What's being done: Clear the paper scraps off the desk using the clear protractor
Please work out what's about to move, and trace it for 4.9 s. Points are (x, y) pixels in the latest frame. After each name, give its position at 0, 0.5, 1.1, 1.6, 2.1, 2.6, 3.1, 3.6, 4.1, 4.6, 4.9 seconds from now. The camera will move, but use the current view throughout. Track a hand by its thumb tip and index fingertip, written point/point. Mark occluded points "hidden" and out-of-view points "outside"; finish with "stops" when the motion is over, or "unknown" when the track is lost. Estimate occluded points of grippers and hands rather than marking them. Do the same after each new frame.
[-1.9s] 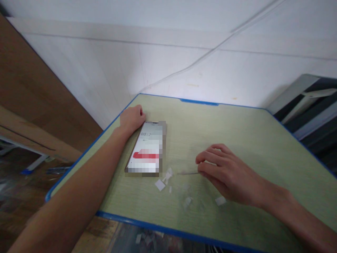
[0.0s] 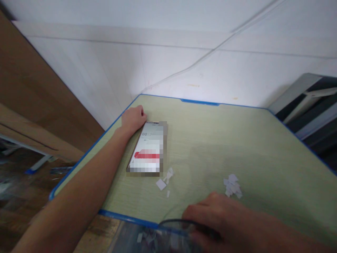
clear plastic protractor: (184, 231) (189, 197) (193, 188) (190, 206) (200, 173) (193, 192) (192, 189) (192, 191) (192, 187) (194, 174) (196, 172)
right hand: (194, 235)/(193, 242) (196, 196)/(202, 209) (199, 191)/(202, 204) (199, 202)/(203, 216) (206, 174)/(208, 187) (198, 193)/(203, 205) (198, 190)/(203, 202) (197, 192)/(202, 203) (198, 188)/(204, 201) (201, 177)/(206, 189) (200, 172)/(204, 184)

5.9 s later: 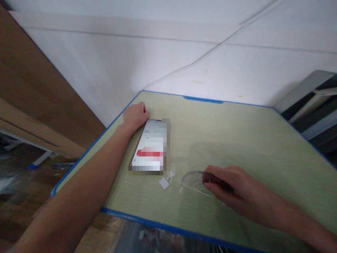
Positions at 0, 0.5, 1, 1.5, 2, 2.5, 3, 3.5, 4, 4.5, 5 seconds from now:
clear plastic protractor: (199, 183) (199, 191) (199, 192) (199, 192) (203, 177) (204, 185) (208, 114) (196, 156) (244, 191) (249, 174) (268, 237)
pile of white paper scraps: hidden hidden hidden hidden hidden hidden (243, 189) (243, 189) (243, 189) (243, 189) outside
rectangular white paper scrap: (226, 202) (226, 202) (226, 202) (226, 202) (226, 202) (226, 202) (226, 202) (226, 202) (226, 202) (226, 202) (260, 251)
right hand: (205, 181)/(210, 194) (204, 190)/(211, 204) (204, 190)/(211, 203) (204, 191)/(210, 205) (207, 182)/(210, 193) (208, 187)/(211, 195) (210, 113)/(210, 120) (204, 151)/(202, 159) (241, 180)/(243, 196) (251, 172)/(254, 177) (273, 230)/(283, 248)

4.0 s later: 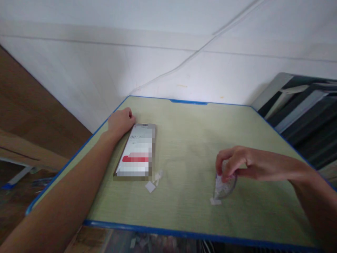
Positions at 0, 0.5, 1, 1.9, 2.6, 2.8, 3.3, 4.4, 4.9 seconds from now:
clear plastic protractor: (225, 186) (231, 169) (247, 226) (261, 219) (181, 172) (176, 173) (183, 163) (193, 163) (231, 195)
pile of white paper scraps: (224, 184) (224, 184) (264, 249) hidden hidden hidden hidden hidden hidden
rectangular white paper scrap: (215, 202) (215, 202) (240, 240) hidden hidden hidden hidden hidden hidden
small white paper scrap: (158, 176) (158, 176) (158, 176) (158, 176) (158, 176) (161, 183) (170, 174) (176, 181) (220, 214)
right hand: (222, 175)/(225, 190) (232, 167)/(235, 172) (251, 219)/(260, 234) (265, 222)/(271, 230) (184, 168)/(185, 173) (183, 169)/(182, 173) (188, 163)/(187, 164) (197, 161)/(199, 167) (228, 187)/(232, 192)

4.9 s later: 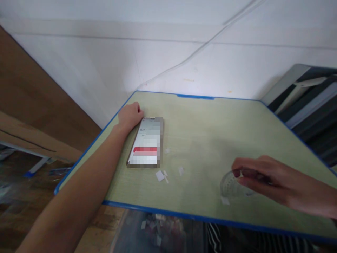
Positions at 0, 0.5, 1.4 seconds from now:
clear plastic protractor: (236, 184) (266, 205) (183, 159)
square white paper scrap: (160, 176) (160, 176) (173, 169)
small white paper scrap: (225, 201) (261, 231) hidden
right hand: (234, 177)/(237, 182) (261, 196)/(264, 204) (185, 158)/(187, 162)

